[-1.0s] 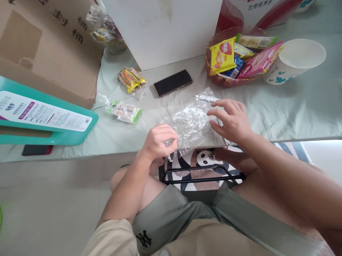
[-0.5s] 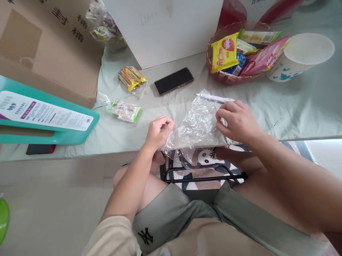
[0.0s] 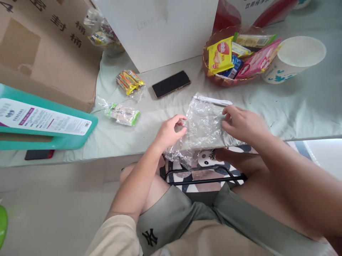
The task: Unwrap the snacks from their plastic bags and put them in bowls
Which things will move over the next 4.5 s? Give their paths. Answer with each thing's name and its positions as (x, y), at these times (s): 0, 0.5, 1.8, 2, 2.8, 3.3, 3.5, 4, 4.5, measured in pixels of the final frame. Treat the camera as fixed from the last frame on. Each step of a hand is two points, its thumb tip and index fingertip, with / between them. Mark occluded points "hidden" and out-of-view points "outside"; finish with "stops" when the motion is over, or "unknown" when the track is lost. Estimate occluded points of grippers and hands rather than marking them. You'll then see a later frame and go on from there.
empty clear plastic wrap: (199, 132) (194, 127) (186, 130) (189, 130) (189, 125) (191, 125) (192, 124) (197, 127) (200, 126)
left hand: (184, 129)/(186, 121) (177, 115)/(174, 114) (181, 116)/(176, 119) (185, 118)/(178, 120) (183, 115)/(180, 114) (183, 114)/(179, 117) (183, 114)/(177, 117) (187, 122)/(185, 109) (191, 123)/(188, 107)
right hand: (224, 122)/(222, 116) (215, 118)/(212, 110) (199, 116)/(200, 109) (195, 118)/(196, 106) (199, 111)/(202, 113) (207, 107)/(209, 108) (210, 108)/(209, 101) (214, 106)/(210, 97) (216, 104)/(212, 96)

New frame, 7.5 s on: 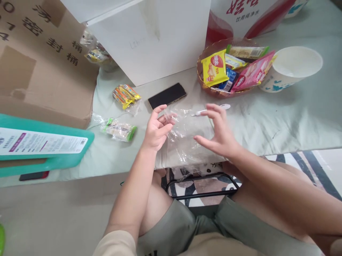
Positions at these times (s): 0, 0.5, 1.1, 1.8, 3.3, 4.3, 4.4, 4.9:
empty clear plastic wrap: (187, 139) (194, 126) (197, 136) (194, 136) (188, 142) (193, 114) (194, 117) (193, 121)
left hand: (175, 126)/(167, 108) (182, 127)/(183, 121) (186, 122)/(184, 122) (179, 120)/(178, 120) (184, 124)/(185, 127) (178, 118)/(176, 119) (181, 121)/(178, 119) (185, 128)/(184, 126)
right hand: (192, 141)/(194, 119) (200, 120)/(203, 121) (203, 127)/(205, 117) (203, 118)/(209, 119) (195, 135)/(196, 132) (206, 112)/(206, 109) (202, 117)/(206, 113) (204, 115)/(204, 112)

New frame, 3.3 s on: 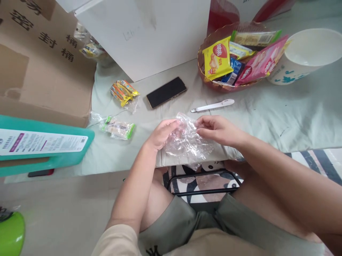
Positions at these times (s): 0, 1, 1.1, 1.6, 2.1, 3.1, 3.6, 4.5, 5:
empty clear plastic wrap: (187, 141) (193, 111) (194, 114) (193, 119) (192, 118) (193, 120) (199, 142) (192, 140) (186, 129)
left hand: (183, 122)/(184, 125) (177, 116)/(175, 116) (180, 119)/(177, 117) (185, 126)/(184, 124) (181, 122)/(181, 120) (178, 124)/(173, 120) (186, 141)/(189, 123) (192, 140)/(195, 125) (184, 127)/(183, 117)
right hand: (195, 134)/(196, 131) (206, 110)/(207, 106) (203, 114)/(207, 110) (204, 113)/(205, 109) (197, 122)/(202, 121) (216, 114)/(213, 116) (199, 132)/(196, 123) (192, 144)/(192, 145) (198, 122)/(198, 123)

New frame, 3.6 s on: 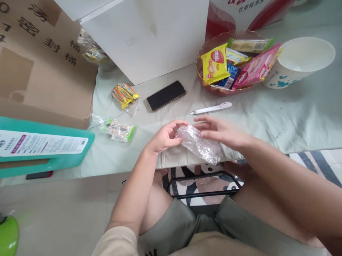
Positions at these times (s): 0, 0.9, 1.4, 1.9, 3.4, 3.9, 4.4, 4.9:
empty clear plastic wrap: (198, 144) (191, 141) (185, 130) (192, 134) (204, 137) (191, 123) (341, 25) hidden
left hand: (185, 142)/(188, 125) (192, 141)/(194, 127) (184, 129)/(183, 119) (189, 130)/(188, 131) (204, 143)/(199, 145) (196, 126)/(189, 126) (331, 36)/outside unknown
right hand: (198, 134)/(195, 125) (191, 145)/(191, 147) (197, 124)/(197, 125) (194, 128)/(196, 129) (202, 141)/(208, 141) (232, 116)/(229, 118) (252, 99)/(245, 110) (262, 97)/(257, 105)

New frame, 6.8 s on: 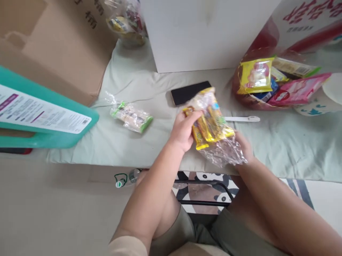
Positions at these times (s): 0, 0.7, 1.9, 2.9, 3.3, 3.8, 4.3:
bunch of yellow snack bars: (207, 119) (214, 123) (216, 127) (205, 114) (204, 113) (204, 112) (191, 104)
clear plastic wrapper of the yellow snack bars: (216, 139) (216, 131) (214, 127) (204, 114) (203, 112) (202, 111) (188, 103)
white utility knife: (240, 119) (240, 119) (240, 119) (234, 118) (235, 119) (219, 123) (214, 129)
left hand: (207, 108)/(203, 107) (223, 116)/(212, 105) (221, 128)/(221, 126) (202, 121)/(205, 117) (201, 120)/(202, 119) (204, 120)/(203, 120) (192, 107)/(182, 108)
right hand: (222, 128)/(208, 130) (213, 140)/(213, 139) (217, 128)/(217, 123) (240, 124)/(237, 115) (240, 123)/(234, 127) (217, 129)/(221, 132) (215, 136)/(218, 139)

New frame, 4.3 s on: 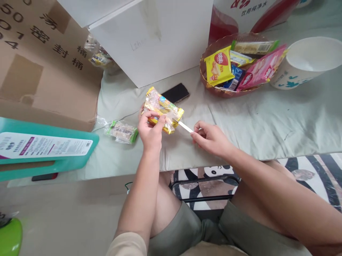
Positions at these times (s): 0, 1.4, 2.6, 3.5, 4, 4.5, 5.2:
bunch of yellow snack bars: (163, 111) (194, 123) (192, 129) (192, 129) (186, 128) (187, 127) (189, 123)
clear plastic wrapper of the yellow snack bars: (163, 110) (195, 121) (175, 131) (181, 149) (181, 142) (168, 138) (173, 136)
white utility knife: (186, 128) (218, 115) stops
left hand: (163, 114)/(157, 116) (193, 131)/(185, 116) (148, 127)/(147, 123) (163, 147)/(163, 155) (174, 129)/(171, 136) (151, 113)/(165, 124) (158, 106)/(162, 118)
right hand: (190, 134)/(194, 136) (199, 121)/(198, 113) (232, 121)/(226, 123) (199, 153)/(198, 156) (190, 142)/(181, 118) (183, 130)/(185, 113) (187, 122)/(191, 111)

